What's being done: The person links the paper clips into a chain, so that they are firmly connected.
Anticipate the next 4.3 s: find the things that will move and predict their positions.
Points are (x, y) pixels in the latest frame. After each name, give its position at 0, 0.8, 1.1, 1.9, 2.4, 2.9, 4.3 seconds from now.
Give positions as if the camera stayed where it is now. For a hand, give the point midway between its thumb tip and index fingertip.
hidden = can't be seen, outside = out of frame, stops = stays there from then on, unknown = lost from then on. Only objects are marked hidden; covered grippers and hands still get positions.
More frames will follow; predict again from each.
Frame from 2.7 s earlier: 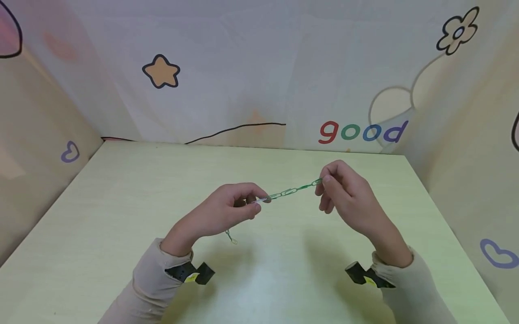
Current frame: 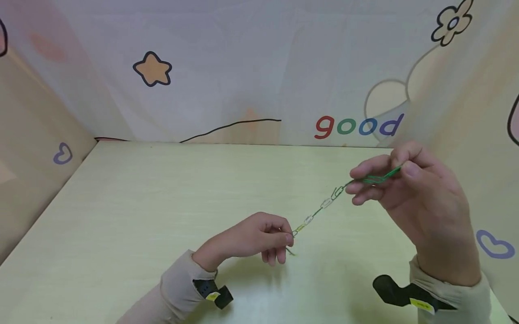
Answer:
green, white and yellow paper clip chain: (328, 202) (318, 191) (298, 199) (275, 210) (274, 223) (269, 237) (269, 221)
left hand: (291, 235) (265, 185) (246, 174) (227, 161) (257, 178) (275, 194) (260, 192)
right hand: (389, 169) (386, 169) (348, 197) (309, 207) (298, 184) (285, 193) (292, 200)

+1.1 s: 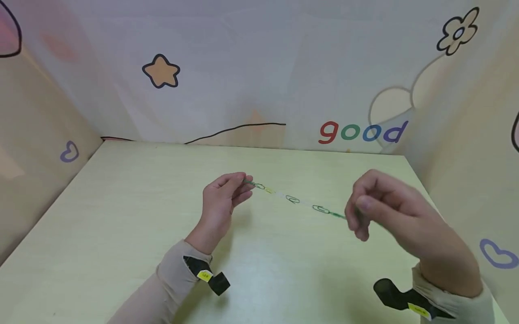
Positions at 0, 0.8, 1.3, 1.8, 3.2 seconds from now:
green, white and yellow paper clip chain: (302, 202) (279, 213) (279, 226) (274, 240) (273, 224)
left hand: (250, 176) (233, 164) (263, 180) (281, 197) (265, 195)
right hand: (354, 202) (314, 210) (303, 188) (290, 196) (296, 204)

